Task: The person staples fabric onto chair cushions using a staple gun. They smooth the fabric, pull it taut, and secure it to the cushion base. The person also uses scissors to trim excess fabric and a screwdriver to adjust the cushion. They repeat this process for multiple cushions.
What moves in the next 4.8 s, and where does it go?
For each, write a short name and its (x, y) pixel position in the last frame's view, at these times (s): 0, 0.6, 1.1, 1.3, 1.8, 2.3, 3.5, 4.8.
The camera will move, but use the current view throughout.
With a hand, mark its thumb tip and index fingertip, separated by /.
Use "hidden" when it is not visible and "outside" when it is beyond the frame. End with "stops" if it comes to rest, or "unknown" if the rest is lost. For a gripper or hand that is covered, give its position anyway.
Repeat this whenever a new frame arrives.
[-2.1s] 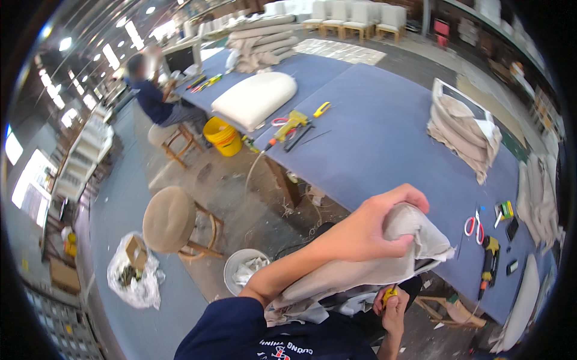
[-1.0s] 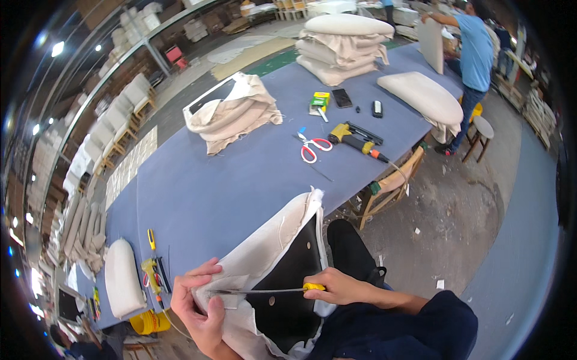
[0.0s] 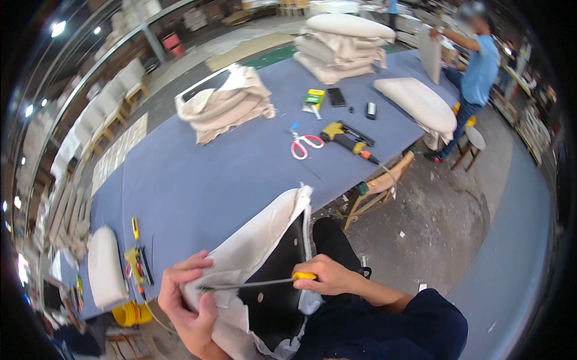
beige fabric-covered chair cushion with black base: (260, 277) (263, 272) (237, 323) (245, 322) (248, 334) stops
long yellow-handled screwdriver: (267, 283) (256, 291) (313, 288) (320, 291) (326, 173) (279, 167) stops
left hand: (213, 294)/(197, 273) (213, 293)/(195, 273) (230, 292)/(218, 269) (236, 291)/(222, 266) (239, 282)/(220, 261) stops
right hand: (292, 288)/(299, 281) (284, 303)/(285, 295) (299, 284)/(301, 297) (303, 282)/(314, 303) (332, 170)/(327, 186) (320, 189)/(303, 165) outside (393, 349)/outside

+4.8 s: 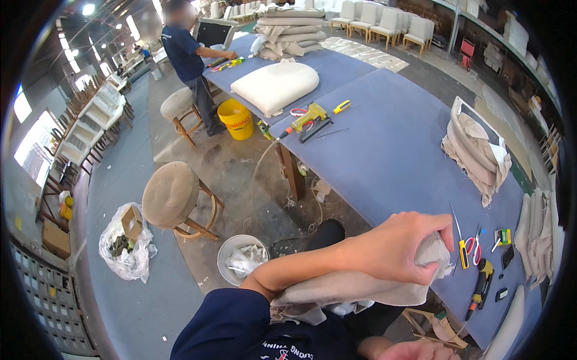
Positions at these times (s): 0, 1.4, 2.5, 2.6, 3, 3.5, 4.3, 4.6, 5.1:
beige fabric-covered chair cushion with black base: (361, 286) (359, 287) (366, 278) (368, 278) (364, 257) (398, 245) (397, 246) (395, 246) (447, 254)
left hand: (428, 269)/(443, 246) (428, 267)/(443, 245) (443, 245)/(441, 245) (439, 238)/(438, 236) (408, 184)/(409, 188) (392, 182)/(390, 186) (412, 230)/(419, 202) (403, 232)/(415, 203) (423, 256)/(438, 222)
right hand: outside outside (455, 248)/(453, 245) (452, 232)/(449, 234) (412, 176)/(418, 198) (409, 181)/(401, 200) (424, 218)/(428, 233) (407, 232)/(425, 243) (409, 268)/(431, 271)

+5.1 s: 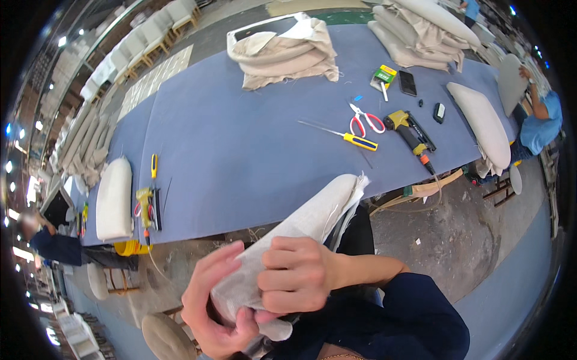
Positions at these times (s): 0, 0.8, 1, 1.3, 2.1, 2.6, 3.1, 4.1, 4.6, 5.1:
beige fabric-covered chair cushion with black base: (293, 247) (273, 327) (272, 321) (279, 327) (281, 330) (283, 338) (276, 310) (281, 316) (286, 325) (267, 328)
small flat blue piece: (357, 98) (350, 92) (347, 90) (343, 86) outside outside (214, 314) (282, 286) (271, 185) (276, 215)
left hand: (249, 304)/(232, 255) (285, 296)/(270, 262) (284, 282)/(272, 239) (292, 285)/(274, 239) (297, 277)/(213, 216) (300, 285)/(218, 228) (285, 297)/(214, 229) (301, 301)/(216, 240) (307, 283)/(245, 232) (281, 285)/(241, 237)
right hand: (265, 304)/(291, 284) (361, 100)/(361, 101) (364, 92)/(363, 91) (354, 85)/(347, 74) (332, 172)/(310, 112) (316, 179)/(289, 112) (271, 255)/(199, 196) (275, 281)/(226, 252) (340, 109)/(335, 93) (402, 131)/(404, 116)

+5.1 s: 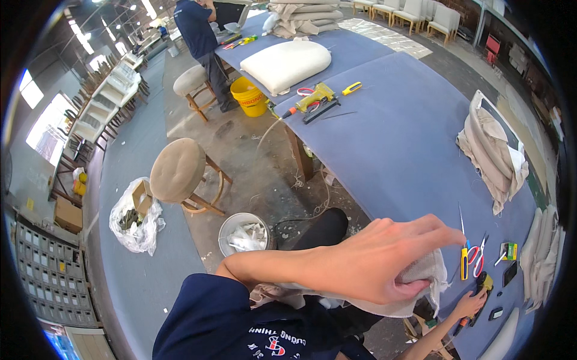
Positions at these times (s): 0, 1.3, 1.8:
yellow and black pneumatic staple gun: (480, 292) (429, 345) (419, 346)
left hand: (417, 283)/(459, 238) (406, 270)/(435, 254) (404, 281)/(437, 261)
right hand: (474, 291)/(486, 286) (418, 339)/(447, 313) (423, 338)/(443, 325)

